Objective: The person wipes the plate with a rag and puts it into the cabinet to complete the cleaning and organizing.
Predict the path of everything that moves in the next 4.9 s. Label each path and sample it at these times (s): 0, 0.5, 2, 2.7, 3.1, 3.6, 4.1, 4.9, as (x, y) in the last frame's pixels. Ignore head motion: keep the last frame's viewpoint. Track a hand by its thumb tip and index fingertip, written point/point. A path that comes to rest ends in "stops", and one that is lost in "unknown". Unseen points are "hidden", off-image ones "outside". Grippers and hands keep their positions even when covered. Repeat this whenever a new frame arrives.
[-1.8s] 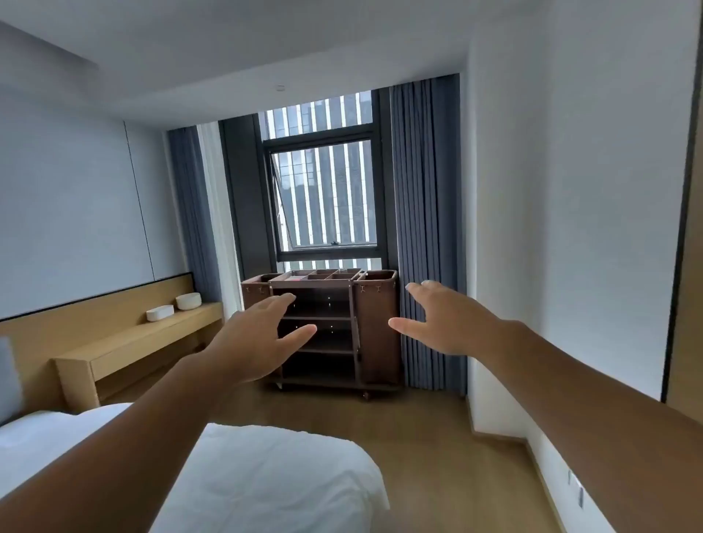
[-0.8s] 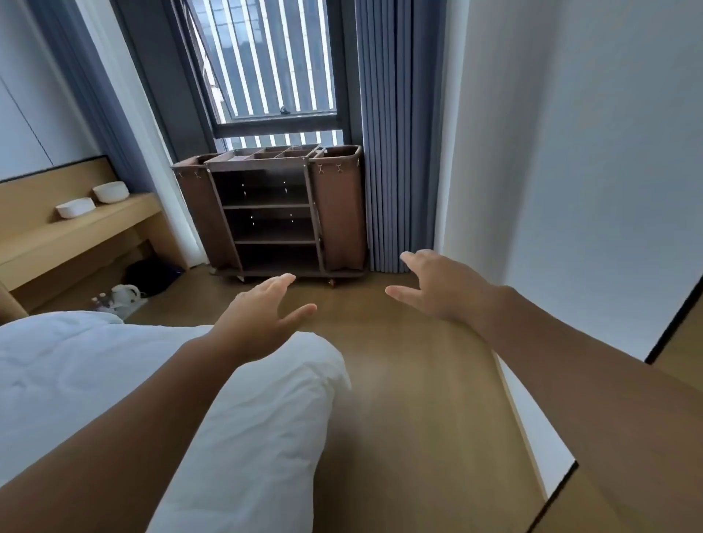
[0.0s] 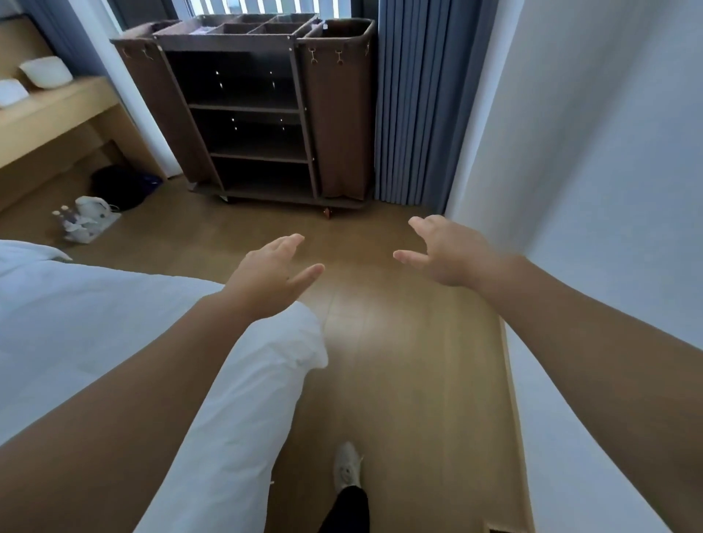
left hand: (320, 265)/(299, 234) (302, 177)/(288, 162) (206, 81)/(191, 80) (179, 57)/(166, 56) (162, 37)/(150, 35) (141, 25)/(136, 21) (162, 13)/(161, 6) (179, 22)/(183, 16)
right hand: (395, 249)/(412, 220) (356, 164)/(369, 149) (234, 71)/(235, 66) (197, 48)/(199, 45) (177, 27)/(179, 24) (163, 22)/(168, 17) (183, 19)/(191, 14) (202, 39)/(202, 38)

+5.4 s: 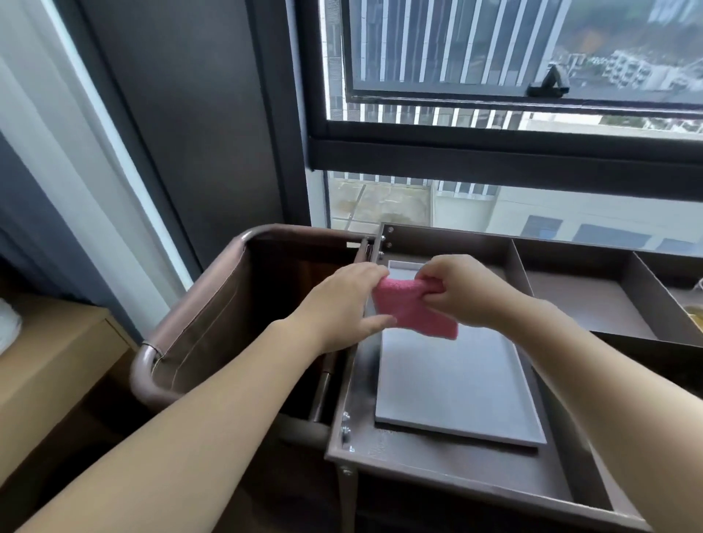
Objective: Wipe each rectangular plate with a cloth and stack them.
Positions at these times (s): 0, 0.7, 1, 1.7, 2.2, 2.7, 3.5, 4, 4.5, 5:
pink cloth: (413, 306) outside outside outside outside outside outside outside outside outside
left hand: (396, 316)/(391, 269) outside outside outside outside outside outside outside outside outside
right hand: (433, 293)/(424, 295) (12, 415)/(0, 418) outside outside outside outside outside outside outside outside

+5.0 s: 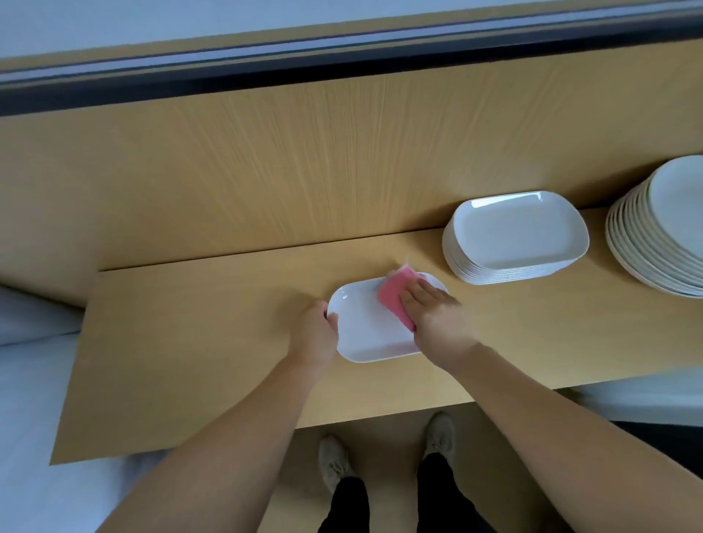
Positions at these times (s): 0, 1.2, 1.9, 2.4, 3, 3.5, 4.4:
pink cloth: (400, 295) (358, 315) (365, 322) (383, 337) (418, 336) (426, 306) (453, 320)
white rectangular plate: (387, 318) (398, 315) (407, 318) (409, 325) (410, 327) (402, 324) (406, 330)
left hand: (329, 315)/(331, 323) (333, 298)/(337, 314) (340, 332)/(345, 333) (345, 339)/(355, 336) (349, 331)/(356, 311) (372, 331)/(374, 311) (374, 341)/(376, 308)
right hand: (427, 331)/(413, 311) (352, 366)/(341, 311) (365, 342)/(352, 313) (400, 358)/(364, 353) (432, 358)/(410, 365) (436, 333)/(426, 347) (462, 354)/(429, 325)

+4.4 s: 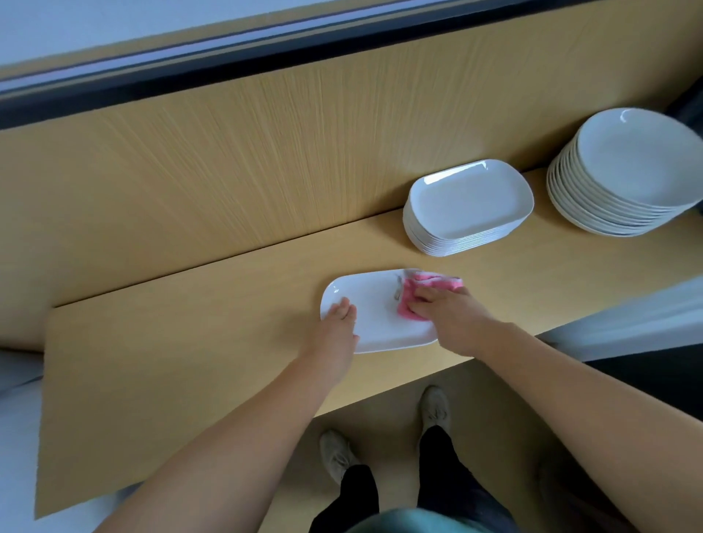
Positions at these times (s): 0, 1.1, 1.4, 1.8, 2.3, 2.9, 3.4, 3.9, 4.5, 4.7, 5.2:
pink cloth: (425, 293) (420, 338) (437, 314) (455, 294) (417, 293) (340, 273) (344, 251) (355, 274) (353, 290) (353, 314) (346, 305)
white rectangular plate: (383, 311) (394, 314) (394, 317) (400, 309) (378, 334) (324, 319) (324, 301) (316, 286) (314, 289) (316, 285) (326, 290)
left hand: (353, 326)/(351, 295) (385, 346)/(351, 297) (350, 349)/(361, 326) (337, 350)/(350, 332) (321, 323)/(324, 300) (315, 328)/(311, 311) (300, 317)/(306, 296) (297, 312)/(293, 296) (306, 331)/(288, 281) (303, 328)/(281, 279) (310, 334)/(290, 283)
right hand: (438, 324)/(403, 302) (424, 334)/(423, 346) (453, 311)/(441, 325) (468, 289)/(449, 297) (431, 284)/(419, 296) (368, 289)/(341, 286) (354, 279)/(323, 255) (361, 293)/(353, 260) (359, 308)/(342, 277) (359, 336)/(338, 300) (350, 332)/(322, 300)

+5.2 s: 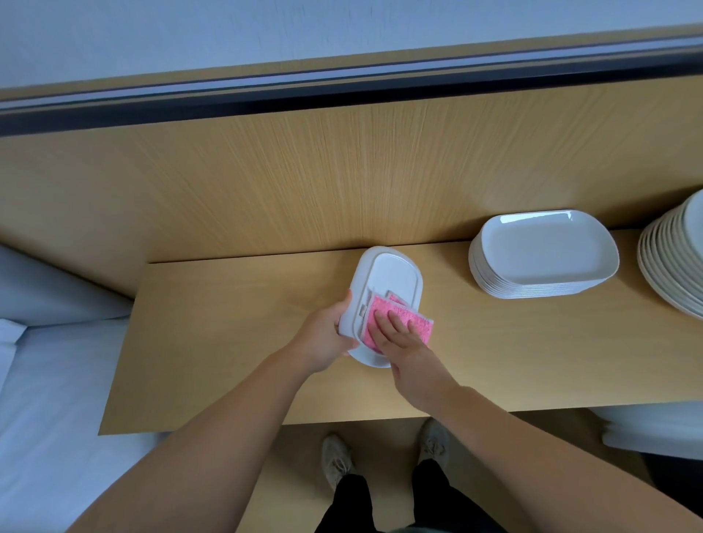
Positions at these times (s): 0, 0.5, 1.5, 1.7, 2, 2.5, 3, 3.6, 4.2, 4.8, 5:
pink cloth: (395, 323) (402, 272) (405, 336) (425, 311) (432, 247) (285, 269) (254, 288) (421, 234) (638, 236) (644, 224) (636, 213)
white rectangular plate: (382, 306) (377, 309) (384, 300) (384, 296) (354, 281) (199, 319) (184, 313) (168, 319) stops
white rectangular plate: (549, 247) (549, 247) (549, 247) (549, 247) (549, 247) (549, 247) (549, 247) (549, 247) (527, 251) (528, 248) (521, 248)
left hand: (355, 342)/(347, 290) (353, 341)/(348, 289) (354, 335)/(351, 283) (355, 327)/(358, 275) (314, 319)/(334, 302) (169, 371)/(190, 351) (170, 362)/(188, 345) (348, 275)/(344, 272) (488, 240)/(475, 245) (483, 235)/(475, 232) (469, 233)/(465, 231)
right hand: (393, 350)/(373, 313) (401, 300)/(384, 263) (414, 360)/(382, 354) (441, 336)/(408, 321) (442, 272)/(425, 246) (311, 291)/(277, 273) (277, 305)/(246, 289) (434, 263)/(413, 234) (643, 269)/(632, 234) (648, 258)/(638, 225) (642, 245)/(629, 214)

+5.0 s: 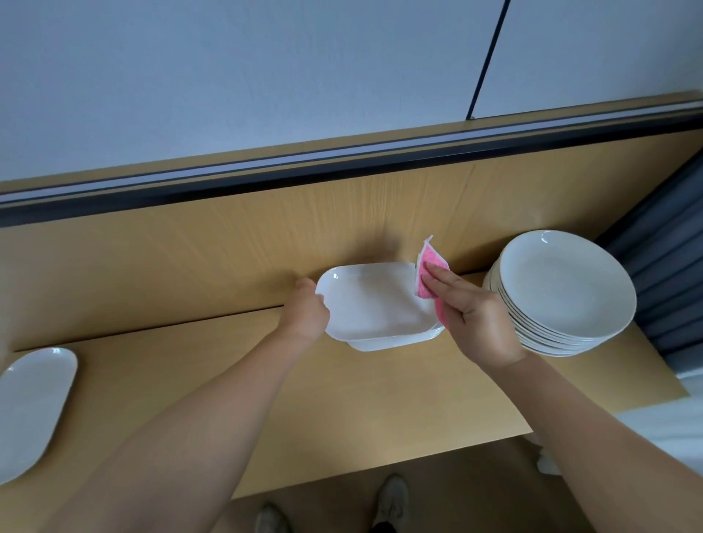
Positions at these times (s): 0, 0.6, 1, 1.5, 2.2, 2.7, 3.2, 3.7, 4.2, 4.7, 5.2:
pink cloth: (431, 274) (285, 321) (271, 363) (287, 363) (249, 381) (242, 399) (261, 399) (298, 396) (296, 369) (312, 389) (319, 405)
white rectangular plate: (379, 301) (294, 347) (296, 380) (304, 381) (307, 383) stops
left hand: (316, 296)/(315, 294) (197, 364)/(200, 364) (200, 393)/(205, 392) (207, 394)/(216, 394) (207, 390)/(214, 394) (207, 390)/(218, 391) (213, 392)/(223, 383) (215, 391)/(224, 379) (214, 391)/(226, 378) (206, 394)/(222, 381) (207, 395)/(220, 383)
right hand: (443, 300)/(423, 275) (308, 348)/(273, 328) (292, 391)/(255, 374) (276, 382)/(267, 348) (240, 405)/(219, 383) (244, 425)/(240, 441) (234, 434)/(240, 409) (302, 424)/(283, 409) (303, 403)/(281, 385) (324, 420)/(295, 391) (330, 434)/(308, 422)

